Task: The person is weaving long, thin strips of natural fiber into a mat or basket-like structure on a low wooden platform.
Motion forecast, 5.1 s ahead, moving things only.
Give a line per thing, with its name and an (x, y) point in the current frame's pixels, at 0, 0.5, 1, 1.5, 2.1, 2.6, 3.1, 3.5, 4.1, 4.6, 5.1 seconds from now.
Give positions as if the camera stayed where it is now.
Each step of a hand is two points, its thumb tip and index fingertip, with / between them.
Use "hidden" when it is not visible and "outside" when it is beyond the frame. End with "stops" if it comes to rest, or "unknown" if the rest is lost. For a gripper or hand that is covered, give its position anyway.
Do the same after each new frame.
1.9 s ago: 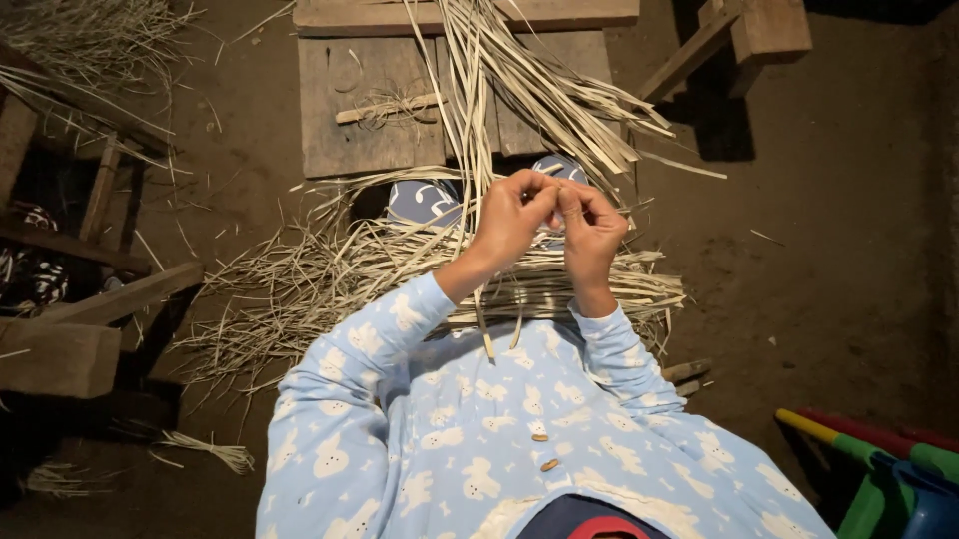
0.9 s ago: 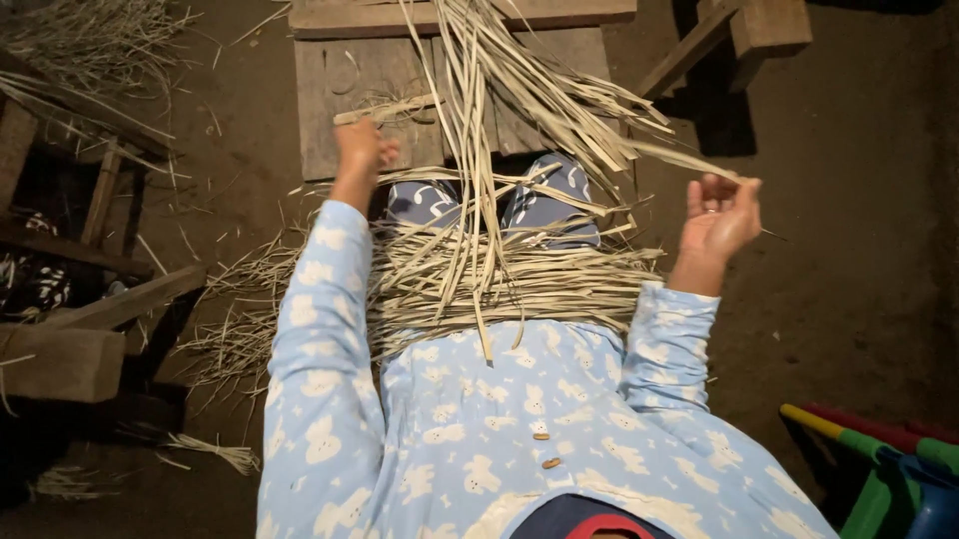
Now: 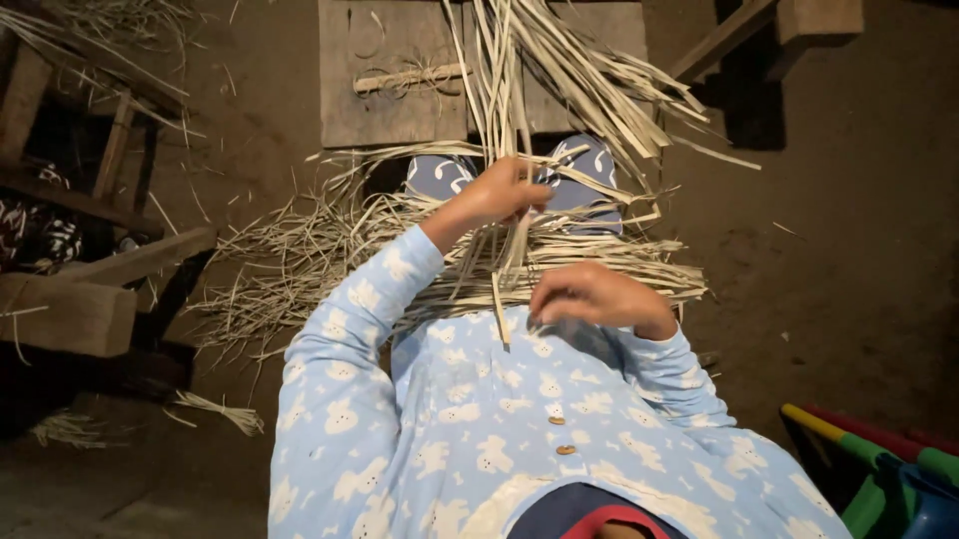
pale fiber strip: hidden hidden hidden (578, 175) (588, 155) (587, 159) (574, 152) stops
left hand: (547, 195)/(543, 189) (519, 207)/(506, 170) (514, 184)/(511, 172) (545, 187)/(550, 178) (580, 172)/(587, 166) (582, 169)/(588, 165) (570, 162)/(576, 160) stops
right hand: (539, 323)/(531, 313) (635, 171)/(636, 169) (605, 175)/(614, 175) (622, 173)/(606, 157) (588, 168)/(594, 151) (586, 169)/(596, 157) (576, 163)/(579, 151) stops

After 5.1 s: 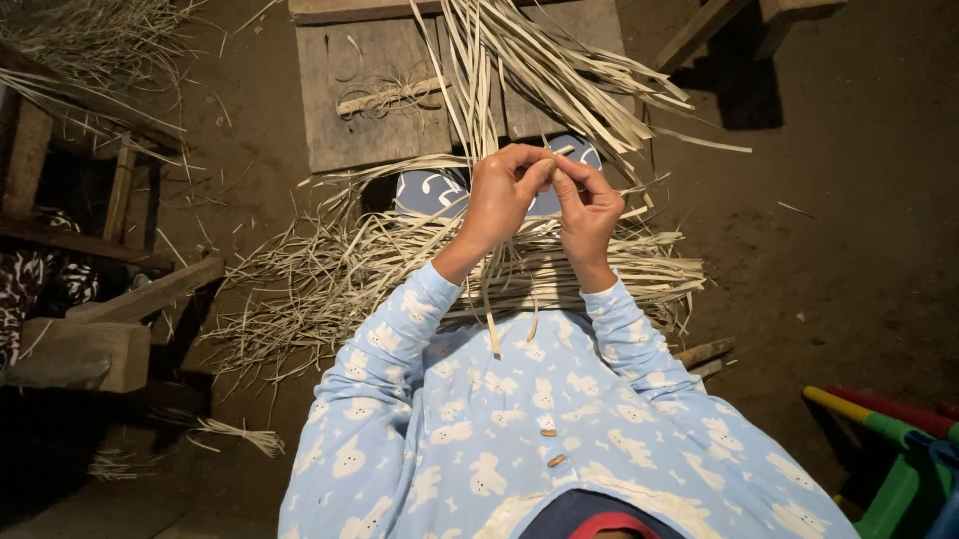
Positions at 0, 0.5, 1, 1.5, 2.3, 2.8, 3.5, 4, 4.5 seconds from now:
right hand: (552, 171)/(557, 159) (551, 171)/(555, 159) (551, 173)/(556, 161) (555, 173)/(559, 159) (561, 172)/(563, 158) (573, 165)/(567, 162) stops

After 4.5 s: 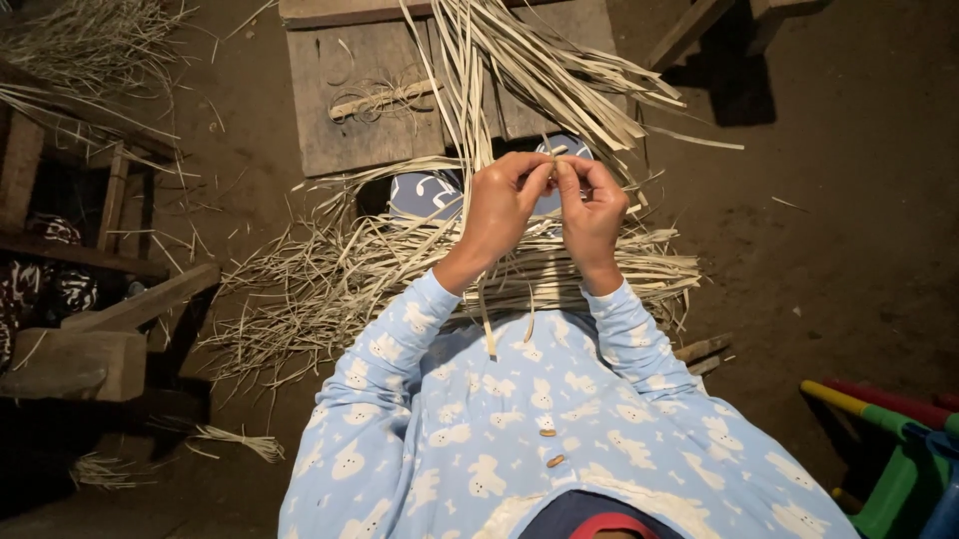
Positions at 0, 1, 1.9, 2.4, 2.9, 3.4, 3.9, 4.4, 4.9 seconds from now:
pale fiber strip: (553, 160) (549, 159) (555, 169) (570, 155) (601, 136) (604, 153) hidden hidden hidden
left hand: (548, 170)/(555, 167) (545, 163)/(548, 164) (547, 165)/(550, 167) (563, 153)/(564, 156) (530, 130)/(533, 130) (321, 34)/(317, 23) (456, 171)/(450, 184) (509, 154)/(463, 136) (501, 169)/(470, 135)
right hand: (558, 163)/(554, 159) (553, 161)/(549, 156) (574, 153)/(570, 155) (590, 149)/(584, 150) (629, 122)/(617, 125) (600, 168)/(610, 163) (528, 266)/(523, 269) (591, 153)/(591, 148) (575, 135)/(580, 130)

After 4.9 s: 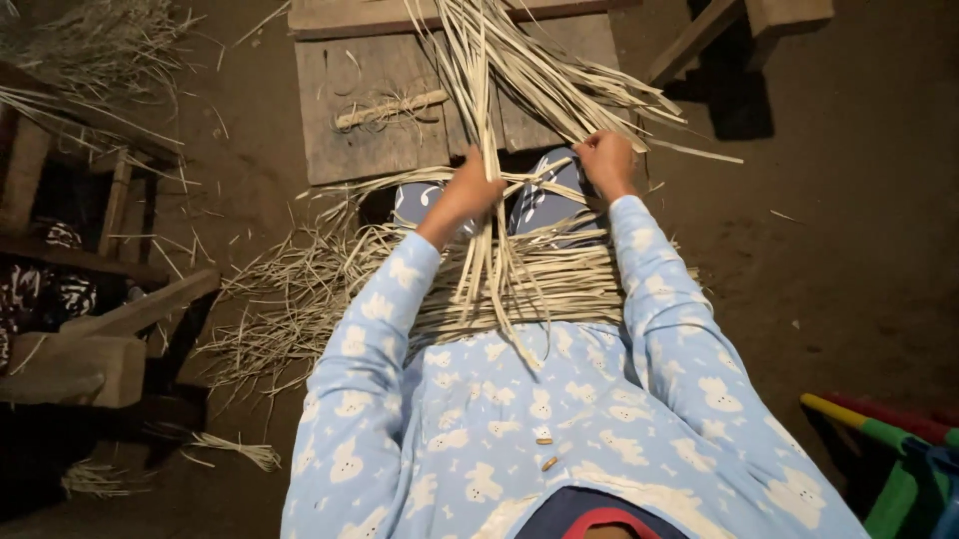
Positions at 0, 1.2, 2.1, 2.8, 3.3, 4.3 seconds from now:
small bunch of pale fiber strips: hidden hidden (627, 151) (648, 145) (585, 163) (558, 172)
long bunch of pale fiber strips: (485, 150) (484, 167) (491, 171) (485, 173) (477, 165) (477, 165)
left hand: (504, 186)/(474, 150) (521, 212)/(535, 202) (507, 289)/(524, 278) (521, 262)/(533, 251) (534, 262)/(554, 244) (546, 215)/(549, 207)
right hand: (579, 150)/(583, 146) (617, 170)/(620, 164) (637, 191)/(638, 186) (655, 178)/(656, 170) (591, 201)/(594, 191) (555, 216)/(557, 208)

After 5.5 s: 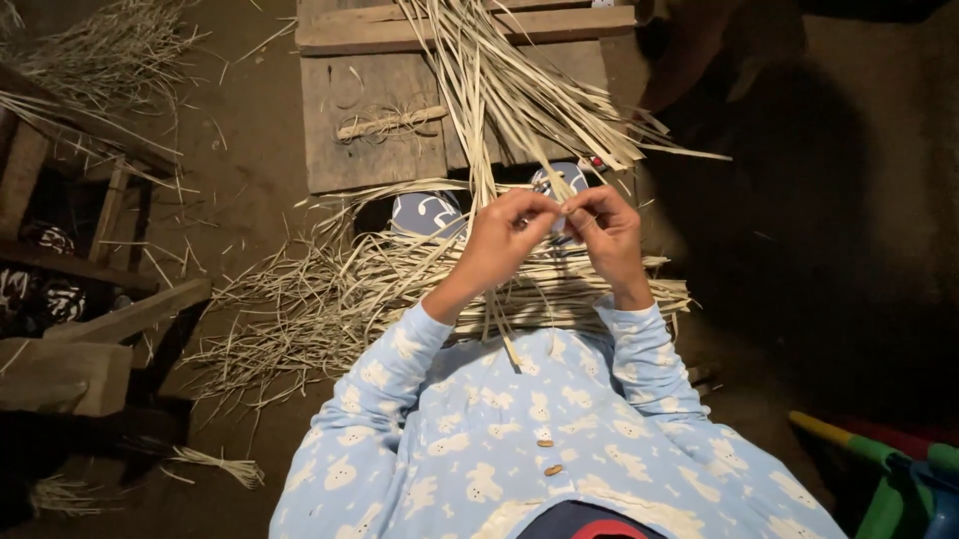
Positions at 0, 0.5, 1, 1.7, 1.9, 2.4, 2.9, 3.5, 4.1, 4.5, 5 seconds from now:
small bunch of pale fiber strips: (553, 177) (560, 176) (566, 175) stops
left hand: (555, 217)/(560, 208) (559, 227)/(565, 222) stops

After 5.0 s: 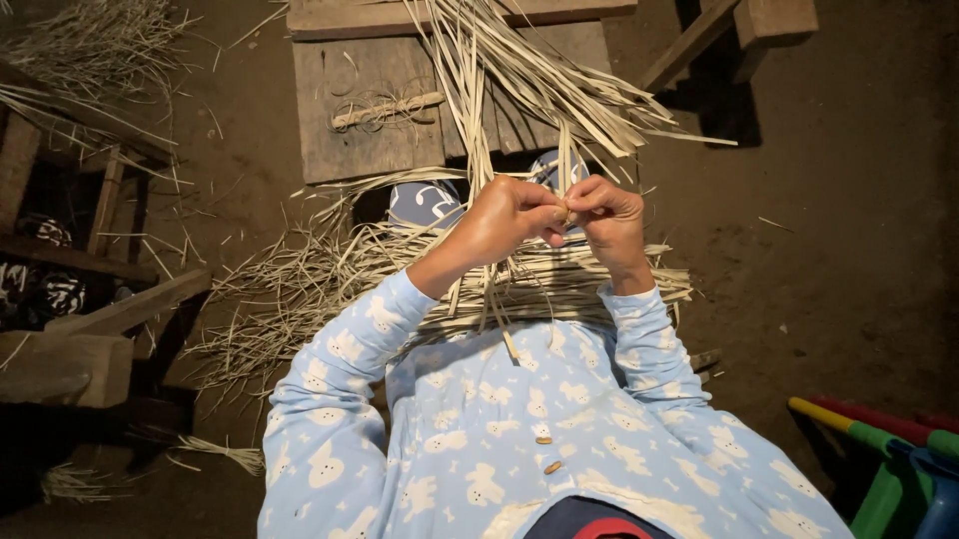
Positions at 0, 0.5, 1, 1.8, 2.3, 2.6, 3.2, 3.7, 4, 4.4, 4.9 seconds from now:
left hand: (558, 217)/(569, 215) (561, 215)/(569, 212) (560, 217)/(568, 215) (562, 210)/(573, 208) (572, 210)/(576, 208) (568, 211)/(569, 216) (566, 210)/(566, 212) (568, 204)/(562, 208) (574, 200)/(572, 198) (581, 193)/(582, 189) (578, 203)/(580, 203)
right hand: (557, 215)/(569, 207) (557, 212)/(568, 207) (556, 215)/(566, 210) (565, 205)/(578, 201) (564, 204)/(574, 200) (561, 201)/(571, 199) (560, 205)/(570, 197) (562, 204)/(575, 201) (572, 195)/(590, 192) (581, 190)/(589, 185) (576, 197)/(586, 189)

